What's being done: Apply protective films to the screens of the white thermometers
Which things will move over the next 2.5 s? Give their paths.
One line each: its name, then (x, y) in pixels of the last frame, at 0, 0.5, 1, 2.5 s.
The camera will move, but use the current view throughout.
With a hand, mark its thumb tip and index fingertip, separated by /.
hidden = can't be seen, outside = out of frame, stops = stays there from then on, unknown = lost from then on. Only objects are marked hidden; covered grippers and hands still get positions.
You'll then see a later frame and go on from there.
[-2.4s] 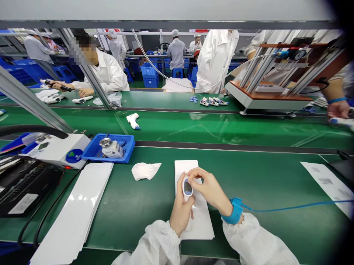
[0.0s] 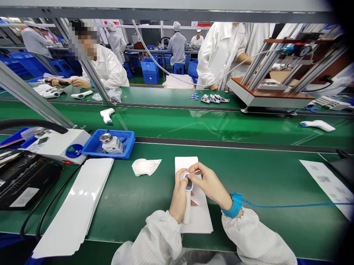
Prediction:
white infrared thermometer: (188, 194) (188, 193) (188, 192) (175, 169)
left hand: (186, 176)/(187, 170) (188, 176)/(188, 170) (186, 176)/(186, 170) (177, 170)/(166, 157)
right hand: (190, 174)/(191, 174) (191, 177)/(193, 182) (192, 175)/(194, 172) (176, 176)/(174, 171)

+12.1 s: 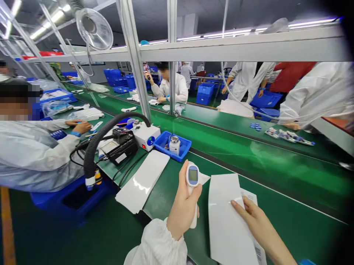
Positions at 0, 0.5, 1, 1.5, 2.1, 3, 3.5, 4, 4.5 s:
white infrared thermometer: (192, 188) (76, 221) (119, 208) (160, 196) (238, 228) (238, 226) (237, 225) (238, 226) (238, 229)
blank glossy white backing sheet: (229, 222) (148, 179) (146, 175) stops
left hand: (199, 181)/(185, 163) (89, 206)/(61, 207) unknown
right hand: (231, 200)/(232, 208) (156, 171)/(159, 170) (201, 208)/(198, 203) (253, 244)/(251, 242) (247, 233)/(242, 233) (249, 215)/(250, 219) (248, 212)/(249, 215) stops

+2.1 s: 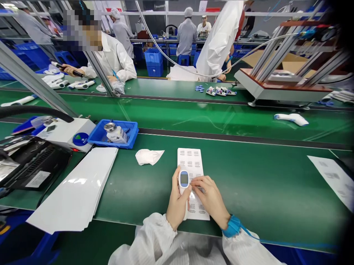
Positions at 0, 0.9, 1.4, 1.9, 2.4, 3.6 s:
right hand: (194, 185)/(191, 187) (188, 174)/(188, 177) (187, 172)/(187, 175) (187, 172)/(186, 175) (187, 172)/(186, 175) (185, 172)/(183, 171)

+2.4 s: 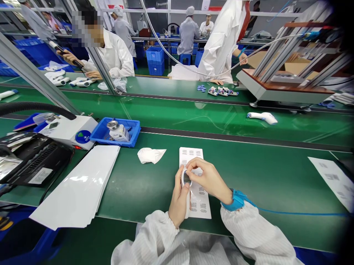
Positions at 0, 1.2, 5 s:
white infrared thermometer: (186, 187) (188, 187) (167, 102)
right hand: (190, 171)/(189, 174) (188, 171)/(186, 170) (193, 161)/(186, 153)

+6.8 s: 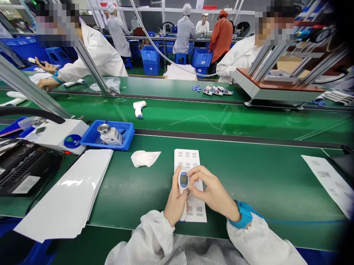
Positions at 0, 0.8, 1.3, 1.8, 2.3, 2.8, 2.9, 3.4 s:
left hand: (189, 185)/(180, 166) (190, 187)/(181, 166) (190, 187)/(182, 166) (185, 183)/(181, 167) (183, 178)/(182, 167) stops
right hand: (192, 186)/(192, 189) (187, 174)/(187, 177) (188, 175)/(187, 177) (188, 174)/(187, 176) (187, 174)/(186, 177) (189, 174)/(191, 176) (188, 175)/(190, 178) (185, 174)/(186, 170)

